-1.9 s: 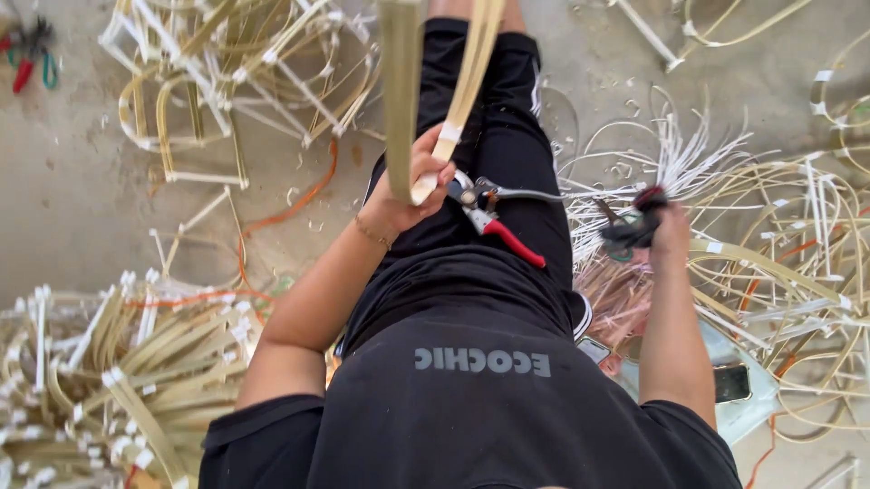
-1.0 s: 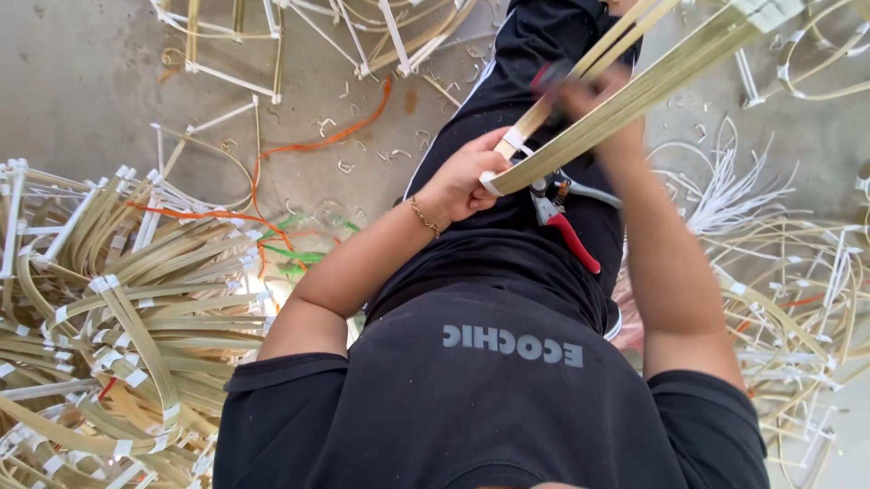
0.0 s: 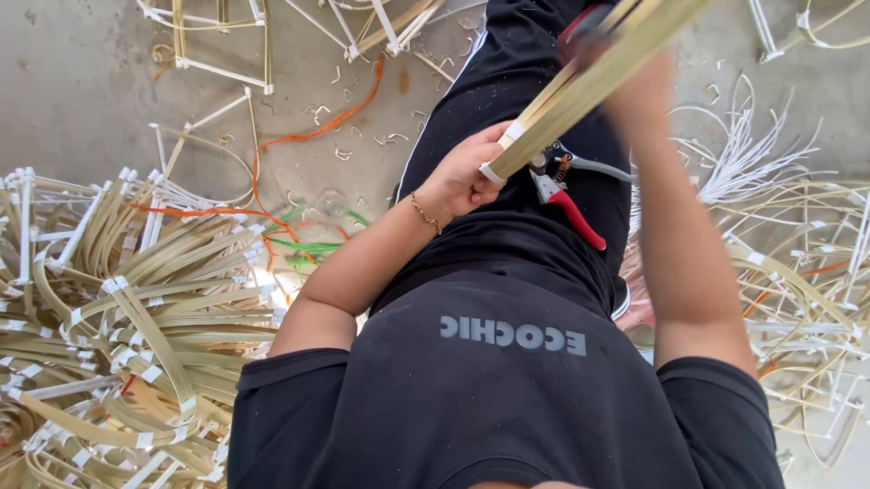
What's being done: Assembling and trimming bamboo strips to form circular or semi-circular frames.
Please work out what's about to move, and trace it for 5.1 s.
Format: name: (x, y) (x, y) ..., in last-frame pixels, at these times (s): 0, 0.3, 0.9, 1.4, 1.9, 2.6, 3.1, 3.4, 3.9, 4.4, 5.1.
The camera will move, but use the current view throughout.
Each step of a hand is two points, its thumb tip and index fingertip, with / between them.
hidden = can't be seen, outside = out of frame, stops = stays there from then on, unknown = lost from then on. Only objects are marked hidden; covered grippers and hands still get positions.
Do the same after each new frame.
D-shaped bamboo frame with white bindings: (591, 75) (595, 80) (583, 55) (560, 54) (628, 116) (637, 76) (627, 49) (625, 32) (662, 79) (663, 61) (653, 60)
dark gray and red work glove rag: (585, 34) (646, 5) (513, 137) (565, 123) (560, 101) (618, 28) (550, 98) (528, 109) (633, 18) (570, 69) (549, 92)
left hand: (513, 145)/(531, 128) (507, 157)/(528, 133) (492, 141)/(499, 110) (471, 109)/(446, 78) (527, 147)/(549, 119) (525, 154)/(550, 115) (525, 149)/(548, 117) (525, 146)/(545, 122) (519, 156)/(544, 121) (518, 159)/(543, 118) (522, 164)/(540, 135)
right hand: (587, 66)/(590, 58) (624, 25)/(627, 25) (527, 124)/(528, 122) (575, 109)/(566, 90) (577, 74)/(571, 90) (596, 40)/(619, 31) (575, 56)/(606, 40) (550, 90)/(562, 66) (610, 27)/(625, 19) (585, 50)/(606, 24) (568, 64)/(584, 41)

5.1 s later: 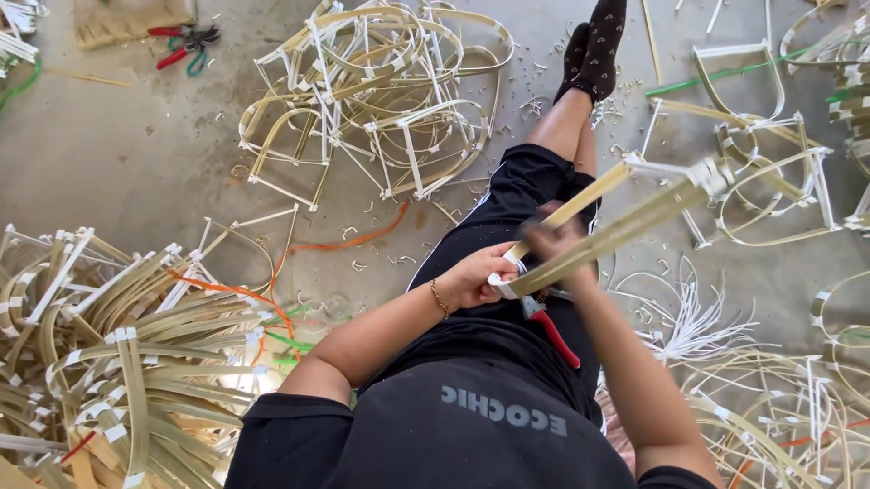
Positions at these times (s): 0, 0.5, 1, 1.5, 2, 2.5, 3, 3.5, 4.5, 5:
D-shaped bamboo frame with white bindings: (612, 217) (613, 237) (616, 244) (624, 244) (630, 242) (622, 249) (609, 271) (626, 217) (621, 228) (621, 245)
dark gray and red work glove rag: (537, 228) (586, 202) (540, 241) (587, 223) (551, 234) (582, 225) (593, 252) (563, 265) (540, 246) (616, 202)
left hand: (512, 272)/(528, 254) (505, 273)/(523, 252) (510, 276)/(527, 258) (513, 276)/(532, 258) (514, 278)/(535, 256) (509, 278)/(526, 259) (499, 265)/(516, 245) (508, 263)/(522, 230) (519, 275)/(538, 247) (511, 276)/(530, 253)
right hand: (553, 211)/(565, 200) (589, 196)/(600, 186) (559, 219)/(564, 215) (597, 207)/(607, 192) (555, 228)/(567, 213) (583, 216)/(596, 196) (616, 221)/(594, 209) (580, 238)/(567, 242) (574, 224)/(588, 210) (615, 191)/(636, 177)

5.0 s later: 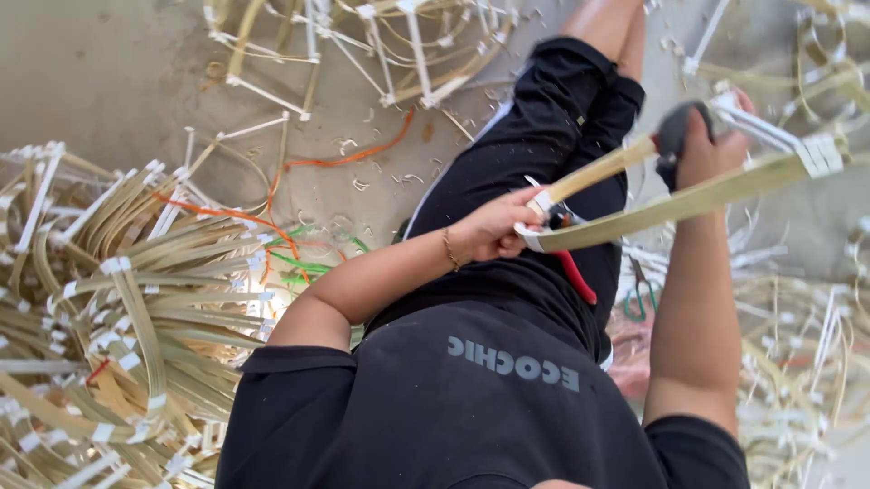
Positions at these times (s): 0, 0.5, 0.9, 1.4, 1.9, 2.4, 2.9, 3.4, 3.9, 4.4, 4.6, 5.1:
D-shaped bamboo frame with white bindings: (673, 187) (611, 155) (601, 181) (584, 193) hidden hidden hidden hidden hidden hidden hidden hidden
dark gray and red work glove rag: (677, 136) (609, 146) (617, 149) (603, 158) (644, 282) (746, 296) (746, 296) hidden hidden hidden hidden hidden
pruning shears with red and gray handles: (563, 255) (563, 255) (563, 255) (563, 255) (563, 255) (562, 221) (636, 288) (615, 274) (623, 285) (631, 297) hidden hidden
left hand: (539, 220)/(562, 192) (541, 203)/(563, 187) (541, 188)/(566, 172) (524, 170)/(535, 145) (424, 60)/(405, 31) (521, 147)/(528, 115) (518, 135)/(520, 105) (483, 139)/(480, 95) (435, 109)/(430, 92) (531, 291)/(535, 280) (529, 228)/(534, 219) (502, 222)/(510, 193)
right hand: (671, 119)/(699, 101) (624, 144)/(622, 134) (607, 151)/(618, 143) (630, 154)/(625, 158) (636, 295)/(655, 280) (536, 238)/(585, 187) (624, 280)/(670, 272) (605, 264)/(623, 258) (622, 261)/(623, 254) (633, 254)/(632, 246) (652, 257)/(654, 250) (786, 201)/(796, 191)

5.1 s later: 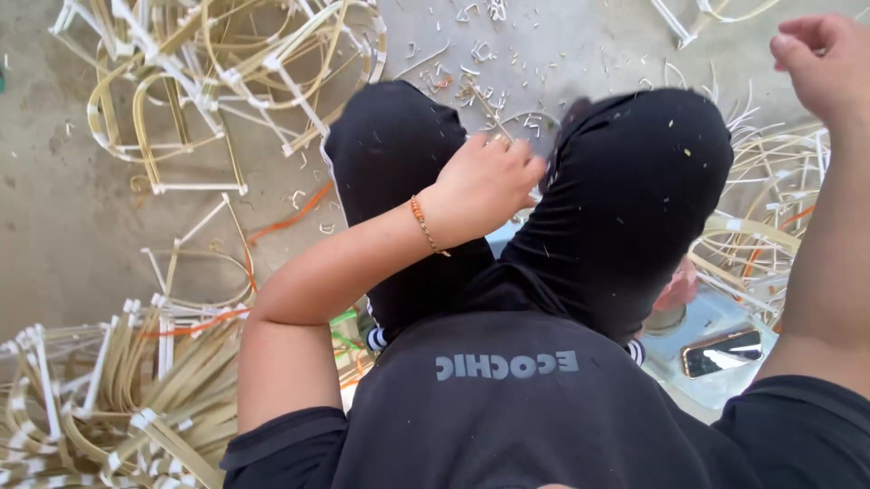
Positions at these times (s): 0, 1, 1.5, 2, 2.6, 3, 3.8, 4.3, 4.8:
D-shaped bamboo frame with white bindings: hidden hidden hidden hidden hidden hidden outside outside (723, 19)
left hand: (534, 208)/(528, 177) (597, 107)/(592, 60) (567, 96)/(551, 63) (614, 69)/(608, 22) (615, 65)/(629, 10) (611, 72)/(619, 25) (659, 6)/outside outside (604, 4)/outside

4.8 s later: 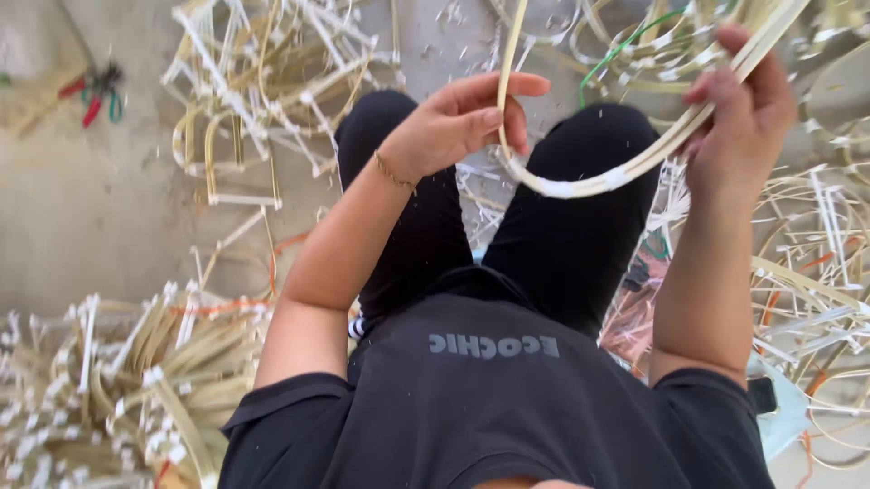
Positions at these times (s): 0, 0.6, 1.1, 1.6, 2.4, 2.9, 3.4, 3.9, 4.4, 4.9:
D-shaped bamboo frame with white bindings: (625, 115) (598, 110) (611, 119) (589, 78) (625, 55) (660, 47) (593, 80) (617, 77) (578, 124) (478, 140)
left hand: (493, 94)/(530, 84) (507, 92)/(514, 74) (513, 69)/(523, 58) (499, 72)/(506, 59) (515, 80)/(525, 75) (531, 100)/(546, 93) (498, 48)/(515, 40) (492, 50)/(513, 62) (607, 69)/(647, 24) (550, 122)/(578, 90)
right hand: (719, 68)/(718, 38) (677, 88)/(695, 45) (638, 120)/(683, 69) (621, 99)/(659, 52) (682, 77)/(702, 43) (710, 84)/(715, 46) (589, 171)/(618, 135) (643, 134)/(658, 105) (614, 131)/(601, 110) (641, 112)/(599, 142)

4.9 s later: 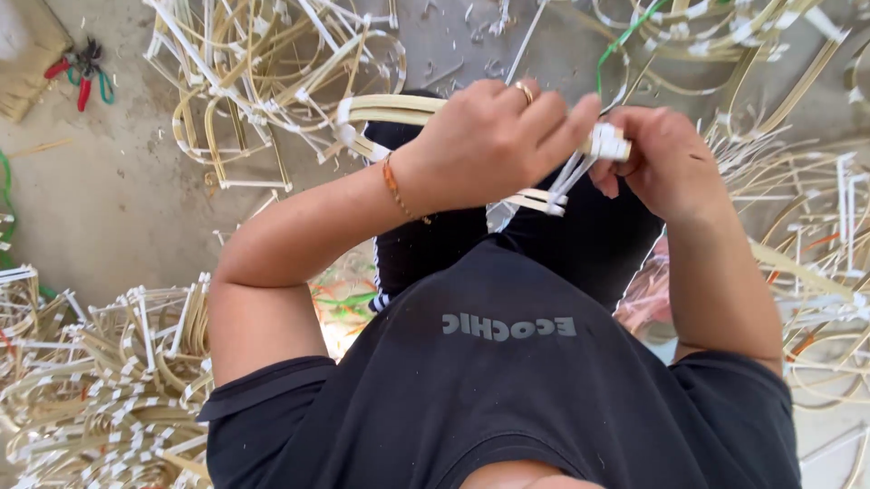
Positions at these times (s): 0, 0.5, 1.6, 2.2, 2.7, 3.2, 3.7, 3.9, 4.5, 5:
pruning shears with red and gray handles: hidden hidden (641, 285) (609, 299) (659, 247) (663, 218) (593, 221) (591, 217) (644, 179) (592, 313)
D-shaped bamboo frame with white bindings: (476, 149) (462, 160) (547, 166) (393, 154) (403, 189) (454, 277) (456, 291) (459, 293) (453, 275) (445, 172)
left hand: (550, 131)/(579, 97) (545, 214)/(555, 173) (550, 166)/(580, 153) (473, 69)/(479, 46) (520, 141)/(537, 110) (518, 156)/(546, 129) (522, 165)/(548, 151) (525, 169)/(545, 159) (522, 165)/(546, 152) (464, 96)/(472, 100)
right hand: (656, 113)/(611, 144) (595, 157)/(588, 188) (721, 266)/(718, 273) (624, 321)/(631, 317) (687, 243)/(697, 218) (644, 261)/(652, 234) (585, 277)/(594, 192) (583, 272)/(593, 190) (617, 217)/(633, 199) (595, 322)/(607, 316)

